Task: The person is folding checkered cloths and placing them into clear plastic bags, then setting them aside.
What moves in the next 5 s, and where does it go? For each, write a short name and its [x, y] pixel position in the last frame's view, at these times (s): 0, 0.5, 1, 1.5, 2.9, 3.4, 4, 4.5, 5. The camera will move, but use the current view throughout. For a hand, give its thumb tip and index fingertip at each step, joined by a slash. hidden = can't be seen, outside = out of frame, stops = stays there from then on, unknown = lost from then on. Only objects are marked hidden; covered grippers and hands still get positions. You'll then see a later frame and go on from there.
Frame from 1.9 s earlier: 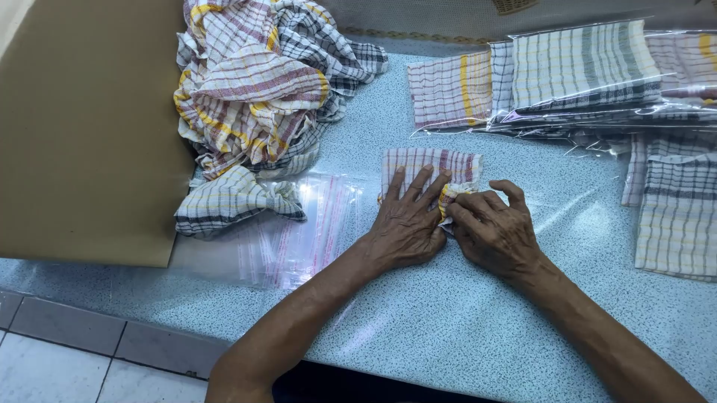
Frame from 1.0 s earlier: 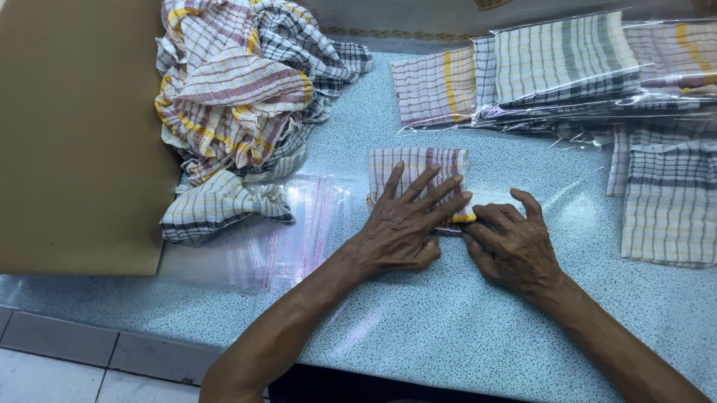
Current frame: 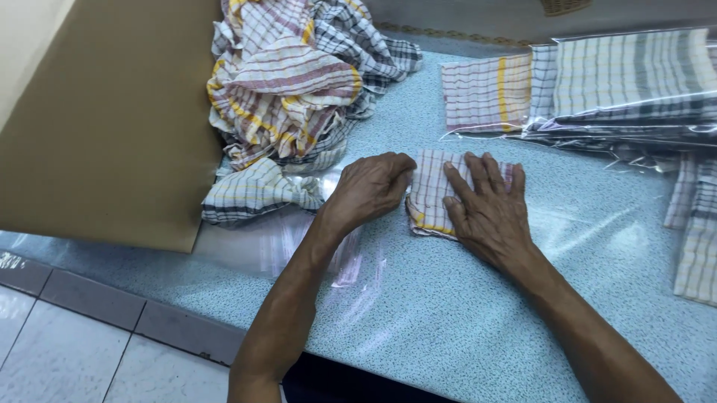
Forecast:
folded white cloth with maroon checks and yellow stripe: [459, 195] [465, 195] [471, 189] [477, 192] [474, 190] [472, 190] [472, 189] [475, 188] [474, 197]
left hand: [408, 175]/[415, 172] [402, 200]/[415, 192] [406, 203]/[414, 193] [426, 198]/[433, 180] [420, 205]/[425, 199] [405, 205]/[419, 201] [417, 207]/[418, 202] [416, 212]/[423, 212] [423, 216]/[433, 197]
right hand: [447, 199]/[445, 166] [421, 228]/[434, 187] [433, 215]/[429, 207] [443, 205]/[441, 194] [442, 211]/[439, 196] [448, 218]/[440, 216] [446, 218]/[432, 203] [506, 231]/[481, 199] [451, 186]/[455, 155]

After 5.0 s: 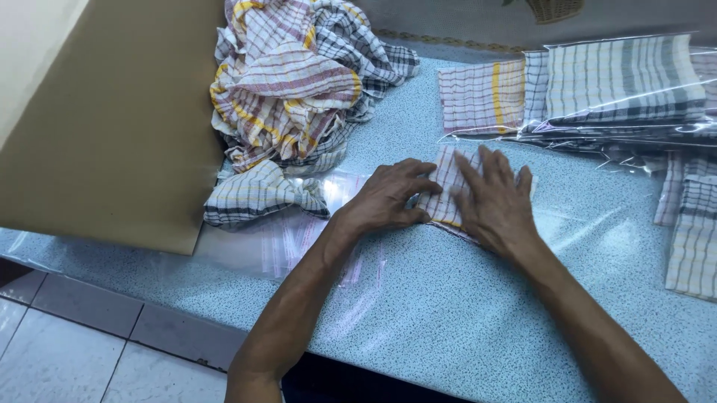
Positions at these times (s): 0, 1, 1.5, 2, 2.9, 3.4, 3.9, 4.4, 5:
folded white cloth with maroon checks and yellow stripe: [476, 198] [472, 207] [467, 207] [469, 208] [473, 219] [475, 214] [483, 217] [495, 217] [499, 216]
clear plastic bag: hidden hidden [322, 226] [354, 221] [360, 232] [360, 219] [370, 219] [378, 228] [389, 224]
crumpled white cloth with dark green checks: [260, 195] [260, 195] [260, 195] [295, 198] [300, 203] [239, 213] [255, 215] stops
left hand: [427, 217]/[436, 199] [415, 226]/[424, 190] [347, 188]/[349, 165] [393, 171]/[404, 161] [406, 178]/[413, 154] [295, 210]/[305, 190] [409, 177]/[411, 175] [414, 171]/[417, 163] [422, 189]/[428, 166]
right hand: [453, 188]/[456, 158] [421, 228]/[435, 180] [414, 236]/[429, 182] [416, 238]/[428, 182] [407, 259]/[407, 208] [406, 259]/[404, 213] [411, 256]/[412, 205] [441, 223]/[421, 204] [436, 215]/[430, 204]

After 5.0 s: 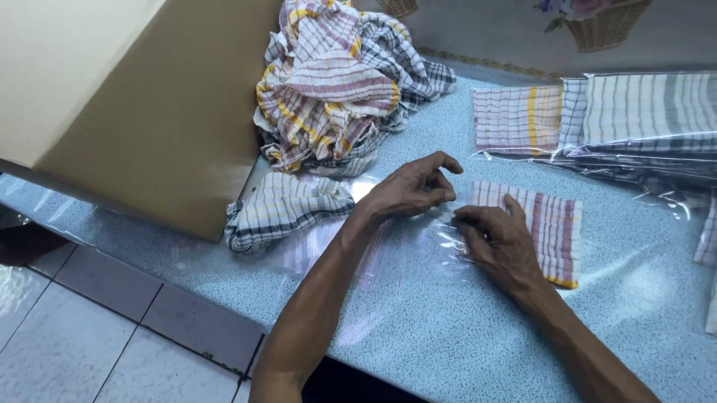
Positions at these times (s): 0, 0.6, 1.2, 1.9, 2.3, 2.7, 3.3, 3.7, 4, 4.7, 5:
folded white cloth with maroon checks and yellow stripe: [527, 233] [525, 233] [528, 232] [526, 230] [525, 226] [535, 230] [512, 224] [501, 233] [507, 236] [498, 238] [495, 242]
clear plastic bag: [414, 229] [418, 231] [423, 240] [405, 219] [403, 221] [407, 208] [400, 206] stops
left hand: [451, 197]/[459, 175] [461, 211]/[465, 188] [462, 195]/[465, 176] [446, 211]/[445, 192] [460, 213]/[451, 184] [429, 206]/[462, 211] [437, 217]/[467, 201] [441, 212]/[466, 196] [431, 198]/[460, 182] [431, 197]/[460, 162] [432, 200]/[458, 162]
right hand: [461, 226]/[456, 215] [467, 227]/[474, 208] [462, 230]/[478, 214] [500, 230]/[502, 216] [481, 271]/[479, 240] [490, 248]/[487, 240] [465, 239]/[463, 224] [450, 253]/[446, 244] [458, 248]/[451, 231] [445, 254]/[439, 243] [481, 207]/[480, 187]

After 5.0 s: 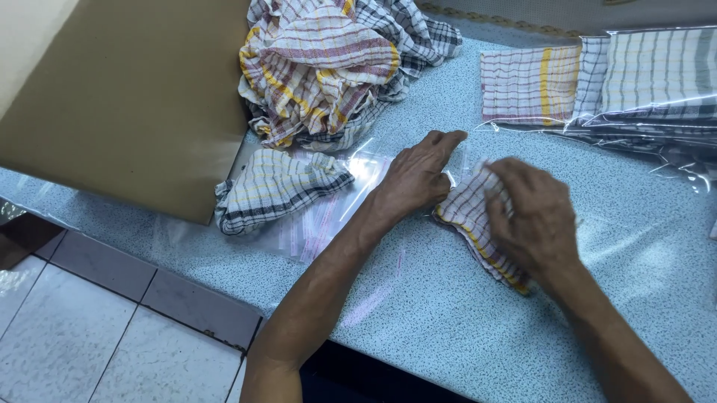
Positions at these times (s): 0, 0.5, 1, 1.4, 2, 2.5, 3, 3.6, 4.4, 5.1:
folded white cloth with maroon checks and yellow stripe: [501, 225] [498, 227] [493, 220] [497, 197] [506, 192] [509, 196] [496, 199] [505, 202] [529, 202] [530, 206]
clear plastic bag: [400, 186] [401, 184] [400, 187] [399, 187] [405, 171] [404, 176] [405, 180] [425, 184] [451, 172] [470, 169]
left hand: [434, 179]/[463, 138] [432, 180]/[463, 136] [439, 178]/[475, 122] [444, 179]/[484, 125] [456, 172]/[479, 133] [456, 173]/[474, 146] [454, 156]/[457, 140] [433, 151]/[426, 127] [485, 144]/[492, 141] [472, 140]/[467, 112]
right hand: [487, 188]/[486, 165] [492, 182]/[492, 170] [473, 166]/[479, 161] [453, 210]/[454, 178] [454, 224]/[442, 204] [453, 227]/[439, 207] [452, 246]/[425, 215] [453, 228]/[450, 209] [461, 234]/[462, 191] [474, 231]/[457, 202]

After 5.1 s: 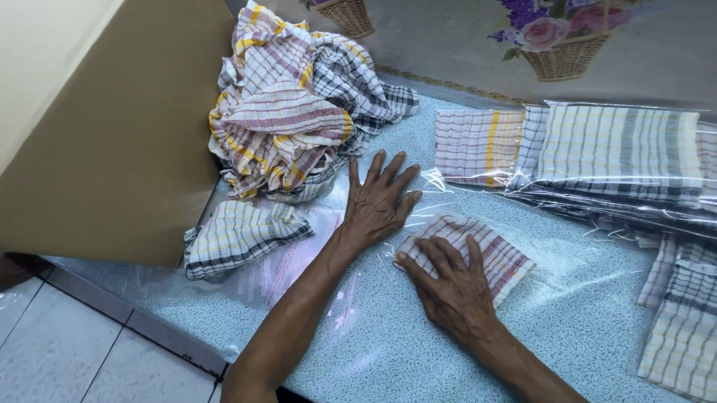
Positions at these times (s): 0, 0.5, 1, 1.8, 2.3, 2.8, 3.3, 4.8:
folded white cloth with maroon checks and yellow stripe: [466, 262] [451, 254] [449, 252] [426, 274] [428, 272] [431, 266] [428, 261] [428, 257]
clear plastic bag: [417, 222] [413, 213] [418, 214] [404, 224] [404, 222] [403, 222] [401, 220] [397, 218]
left hand: [418, 196]/[417, 167] [417, 191]/[416, 166] [412, 187]/[416, 170] [411, 200]/[411, 176] [409, 197]/[408, 173] [403, 189]/[407, 173] [401, 186]/[408, 172] [414, 236]/[419, 217]
right hand: [416, 281]/[400, 254] [410, 283]/[393, 245] [410, 278]/[392, 238] [395, 288]/[394, 245] [404, 275]/[403, 246] [400, 277]/[387, 237] [385, 275]/[372, 242] [384, 322]/[404, 255]

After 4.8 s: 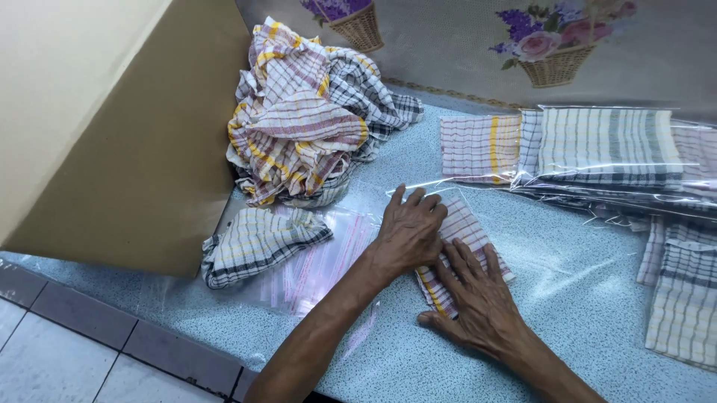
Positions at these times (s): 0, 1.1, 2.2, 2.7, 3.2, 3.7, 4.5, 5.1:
folded white cloth with maroon checks and yellow stripe: [455, 253] [449, 254] [434, 226] [442, 234] [440, 230] stops
left hand: [437, 235]/[441, 216] [453, 259]/[453, 251] [387, 177]/[392, 158] [395, 183]/[396, 165] [394, 183]/[401, 168] [393, 185]/[400, 168] [393, 181]/[400, 164] [394, 181]/[396, 162]
right hand: [417, 320]/[431, 253] [431, 294]/[427, 265] [401, 249]/[395, 219] [411, 264]/[401, 231] [404, 259]/[400, 226] [408, 252]/[399, 222] [408, 242]/[399, 216] [408, 233]/[389, 203]

